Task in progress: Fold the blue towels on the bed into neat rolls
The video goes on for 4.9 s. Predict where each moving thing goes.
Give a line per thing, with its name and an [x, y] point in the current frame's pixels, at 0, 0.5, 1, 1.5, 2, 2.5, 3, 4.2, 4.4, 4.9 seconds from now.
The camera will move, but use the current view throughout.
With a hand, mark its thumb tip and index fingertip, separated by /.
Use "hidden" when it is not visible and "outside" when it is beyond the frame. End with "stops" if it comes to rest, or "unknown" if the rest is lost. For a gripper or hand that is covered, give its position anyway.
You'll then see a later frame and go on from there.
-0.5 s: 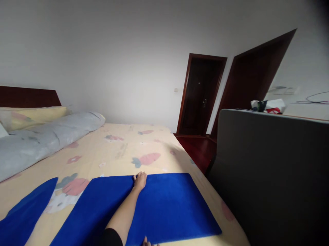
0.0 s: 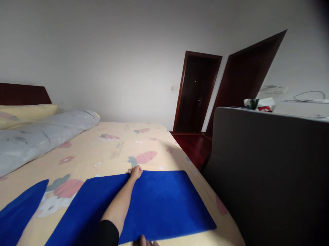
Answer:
blue towel: [139, 204] [128, 195] [135, 171] [133, 175] [133, 175] [133, 162] [131, 168] [132, 207] [130, 203] [130, 203]

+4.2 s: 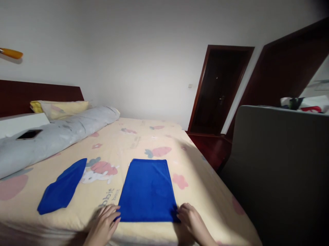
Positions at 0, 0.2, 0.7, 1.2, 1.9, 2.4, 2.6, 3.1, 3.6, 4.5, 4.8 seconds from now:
left hand: [119, 218]/[123, 215] [135, 208]/[143, 192] [140, 204]/[139, 191] [142, 195]/[147, 185] [132, 178]/[131, 171] [136, 171]/[135, 166] [134, 170]/[133, 165] [134, 169]/[134, 163] [135, 166]/[134, 159] [136, 167]/[136, 161] [146, 175]/[147, 167]

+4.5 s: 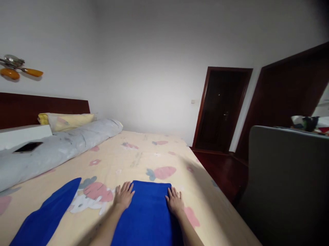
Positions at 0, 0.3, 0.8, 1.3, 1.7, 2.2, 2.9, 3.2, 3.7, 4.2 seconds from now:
blue towel: [149, 215] [149, 215] [149, 215] [149, 215] [149, 215] [149, 215] [149, 227] [149, 227] [148, 226] [149, 221]
left hand: [134, 192]/[135, 184] [146, 204]/[148, 193] [132, 209]/[129, 196] [140, 226]/[140, 211] [132, 240]/[138, 221] outside/[130, 243] outside outside outside [110, 242]/[119, 228]
right hand: [165, 195]/[167, 188] [151, 205]/[151, 195] [166, 213]/[174, 203] [156, 235]/[158, 216] [156, 239]/[157, 219] outside/[167, 241] outside outside outside outside/[180, 243]

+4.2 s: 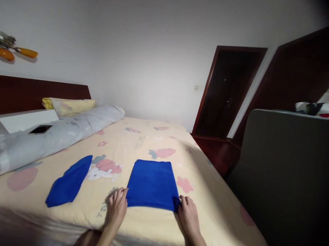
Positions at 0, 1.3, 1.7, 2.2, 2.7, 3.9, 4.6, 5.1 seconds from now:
blue towel: [153, 186] [152, 182] [152, 180] [152, 181] [152, 176] [151, 180] stops
left hand: [123, 199]/[129, 191] [124, 194]/[126, 194] [139, 196]/[147, 186] [134, 197]/[142, 188] [129, 182]/[132, 178] [128, 189]/[132, 186] [135, 187]/[145, 177] [134, 190]/[140, 180]

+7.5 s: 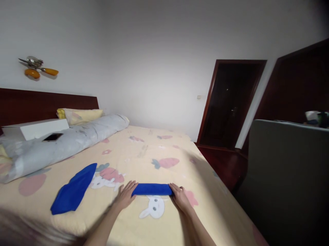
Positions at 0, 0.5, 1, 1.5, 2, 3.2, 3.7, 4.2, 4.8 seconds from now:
blue towel: [153, 189] [166, 180] [203, 194] [215, 169] [221, 195] hidden [228, 215] stops
blue towel: [74, 190] [74, 190] [74, 190] [74, 190] [74, 190] [74, 190] [77, 185] [103, 188] [144, 208]
left hand: [133, 195]/[138, 183] [150, 203]/[149, 201] outside/[165, 229] [159, 245]/[163, 231] outside/[165, 231] [108, 201]/[109, 195] [74, 197]/[71, 197] [120, 189]/[119, 188] [159, 242]/[161, 239]
right hand: [174, 195]/[168, 185] [177, 162]/[173, 157] [205, 172]/[197, 166] [220, 153]/[214, 147] [242, 213]/[233, 203] unknown

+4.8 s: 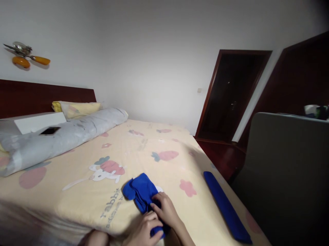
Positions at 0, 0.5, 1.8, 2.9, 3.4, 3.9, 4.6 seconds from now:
blue towel: [144, 197] [146, 198] [157, 196] [155, 193] [156, 192] [156, 188] [154, 184]
left hand: [160, 228]/[162, 225] [146, 194]/[144, 200] [122, 182]/[122, 185] [124, 174]/[123, 173] [118, 170]/[117, 168] [117, 164]/[119, 163] [117, 172]/[114, 168]
right hand: [152, 204]/[152, 199] [149, 202]/[154, 204] [195, 196]/[198, 199] [182, 188]/[183, 186] [196, 176]/[195, 176] [201, 171]/[199, 170] [192, 182]/[194, 177]

